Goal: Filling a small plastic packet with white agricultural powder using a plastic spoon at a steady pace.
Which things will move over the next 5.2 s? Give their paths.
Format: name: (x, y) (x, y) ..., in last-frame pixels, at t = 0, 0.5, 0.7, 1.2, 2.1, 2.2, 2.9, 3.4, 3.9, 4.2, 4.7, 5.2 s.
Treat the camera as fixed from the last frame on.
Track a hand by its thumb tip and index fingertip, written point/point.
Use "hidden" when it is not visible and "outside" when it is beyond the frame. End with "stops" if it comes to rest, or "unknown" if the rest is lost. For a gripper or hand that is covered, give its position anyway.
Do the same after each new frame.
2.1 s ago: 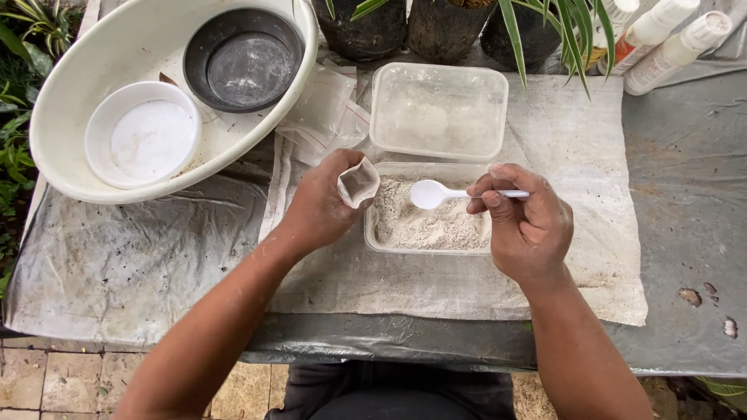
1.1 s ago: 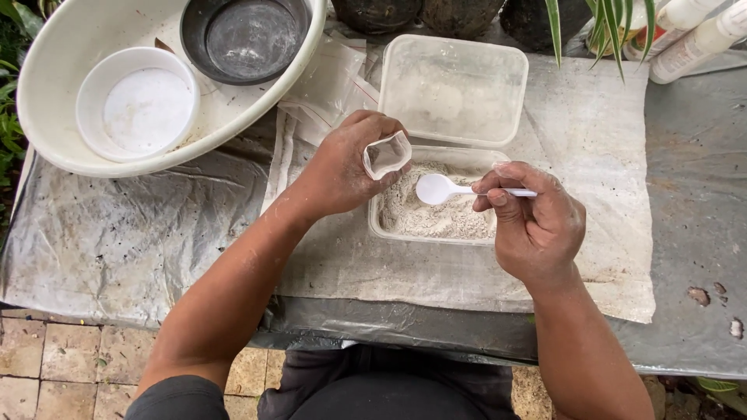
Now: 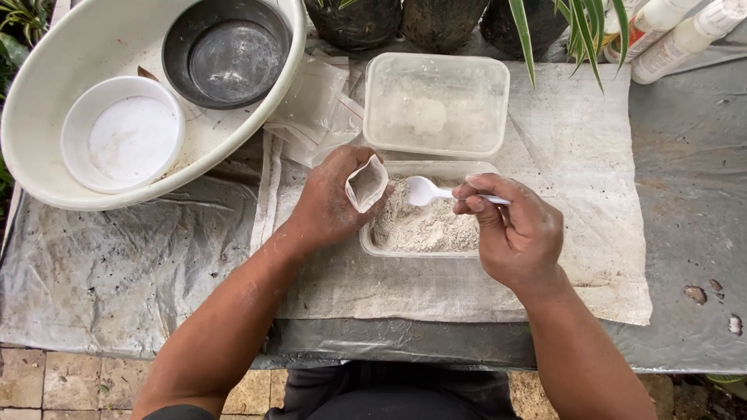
white plastic spoon: (452, 194) (453, 191) (474, 186) (399, 203) (459, 186) (463, 184) (463, 192) (452, 186) (471, 181) (435, 190) (439, 190) (444, 189)
left hand: (384, 190)/(377, 157) (384, 193)/(375, 161) (390, 196)/(379, 159) (391, 204)/(384, 160) (382, 200)/(380, 159) (382, 198)/(380, 159) (386, 201)/(380, 157) (383, 201)/(380, 158) stops
right hand: (474, 195)/(473, 186) (478, 190)/(476, 178) (519, 181)/(516, 166) (448, 230)/(435, 225) (494, 184)/(489, 170) (500, 182)/(498, 168) (509, 212)/(496, 200) (488, 188)/(478, 176) (517, 180)/(511, 161) (482, 208)/(472, 194) (475, 195)/(466, 183) (480, 188)/(472, 179)

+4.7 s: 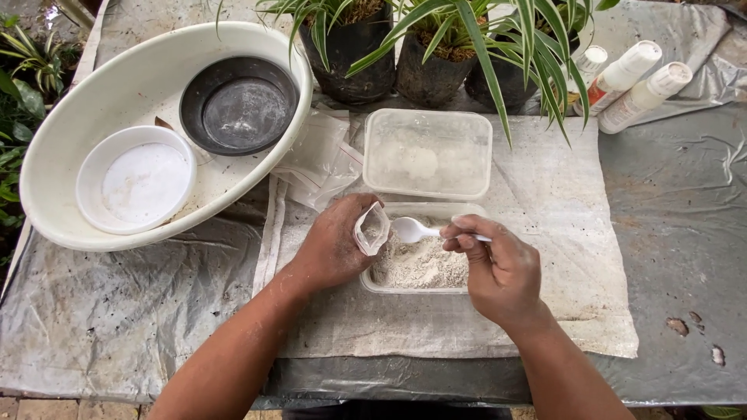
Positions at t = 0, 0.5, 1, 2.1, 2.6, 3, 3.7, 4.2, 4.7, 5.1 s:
small clear plastic zip packet: (371, 230) (372, 229) (372, 230) (371, 230) (371, 230) (372, 231) (371, 231) (360, 218) (362, 221) (368, 226)
white plastic spoon: (435, 232) (440, 231) (454, 228) (446, 231) (447, 231) (445, 233) (416, 237) (434, 237) (439, 233) (442, 232)
left hand: (383, 242)/(381, 200) (380, 241)/(381, 200) (380, 241)/(381, 200) (381, 244)/(381, 201) (380, 242)/(380, 201) (381, 241)/(381, 201) (381, 244)/(380, 202) (384, 226)/(375, 196) (376, 225)/(370, 196) (383, 234)/(379, 198)
right hand: (467, 236)/(459, 225) (472, 230)/(464, 222) (493, 224)/(483, 210) (473, 235)/(466, 226) (470, 233)/(463, 226) (476, 231)/(465, 220) (460, 266)/(447, 263) (464, 241)/(456, 229) stops

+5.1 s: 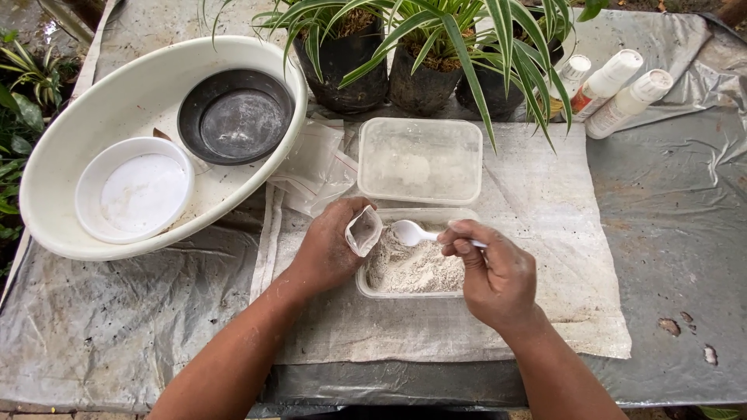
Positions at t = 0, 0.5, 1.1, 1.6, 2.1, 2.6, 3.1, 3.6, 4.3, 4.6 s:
white plastic spoon: (434, 236) (452, 231) (453, 233) (435, 234) (434, 234) (433, 235) (445, 232) (454, 231) (438, 230) (448, 229)
right hand: (458, 239)/(450, 230) (502, 231)/(495, 217) (489, 254)/(481, 241) (460, 238)/(449, 229) (460, 239)/(451, 229) (459, 237)/(449, 228) (495, 239)/(488, 224) (491, 247)/(479, 234) (461, 244)/(445, 238) (473, 236)/(463, 228)

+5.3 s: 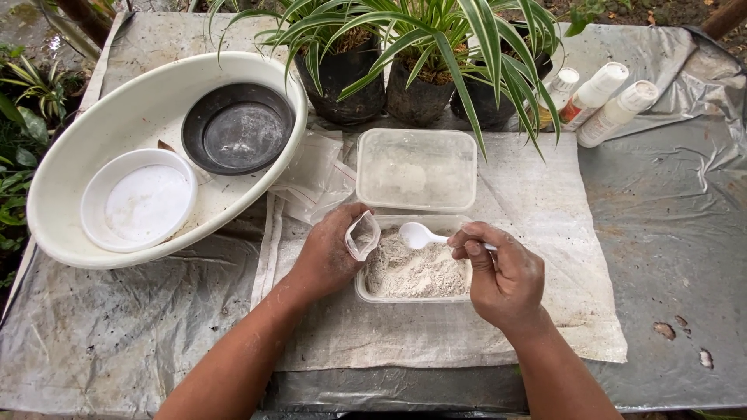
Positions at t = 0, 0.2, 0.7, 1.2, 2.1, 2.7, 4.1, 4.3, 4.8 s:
white plastic spoon: (444, 239) (446, 237) (444, 239) (452, 237) (441, 235) (427, 242) stops
right hand: (471, 240)/(462, 231) (471, 239)/(460, 231) (470, 238)/(461, 229) (502, 238)/(494, 224) (467, 240)/(458, 231) (453, 243)/(446, 233) (456, 245)/(445, 236) (449, 250)/(442, 241) (455, 243)/(446, 234)

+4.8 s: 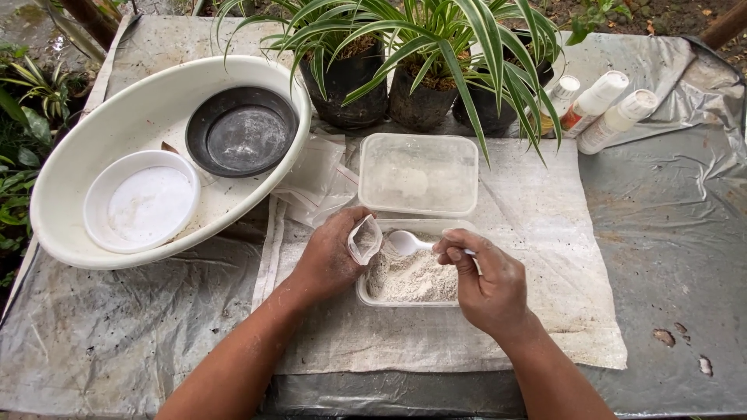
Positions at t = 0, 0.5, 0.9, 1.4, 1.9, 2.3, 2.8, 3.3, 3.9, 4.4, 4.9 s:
white plastic spoon: (427, 246) (436, 242) (450, 241) (428, 247) (429, 250) (444, 240) (445, 242) (427, 248) (422, 245) (446, 245) (439, 247)
right hand: (456, 247)/(447, 238) (479, 251)/(471, 238) (483, 263)/(479, 248) (453, 253)/(445, 238) (452, 254)/(446, 235) (489, 245)/(486, 231) (482, 267)/(477, 252) (451, 254)/(445, 233) (460, 267)/(456, 249) (471, 255)/(468, 237) (466, 250)/(461, 232)

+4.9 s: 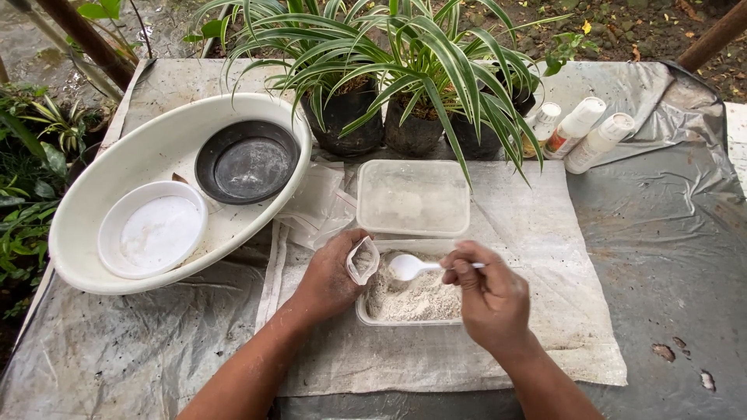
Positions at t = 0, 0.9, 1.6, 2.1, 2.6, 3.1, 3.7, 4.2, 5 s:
white plastic spoon: (433, 266) (393, 270) (423, 269) (425, 264) (441, 264) (427, 268) (418, 267) (409, 269) (424, 270)
right hand: (459, 268)/(453, 251) (435, 299)/(427, 286) (446, 274)/(437, 254) (468, 279)/(465, 262) (471, 271)/(465, 254) (455, 267)/(447, 248) (455, 284)/(450, 267) (452, 293)/(444, 279) (451, 275)/(441, 257)

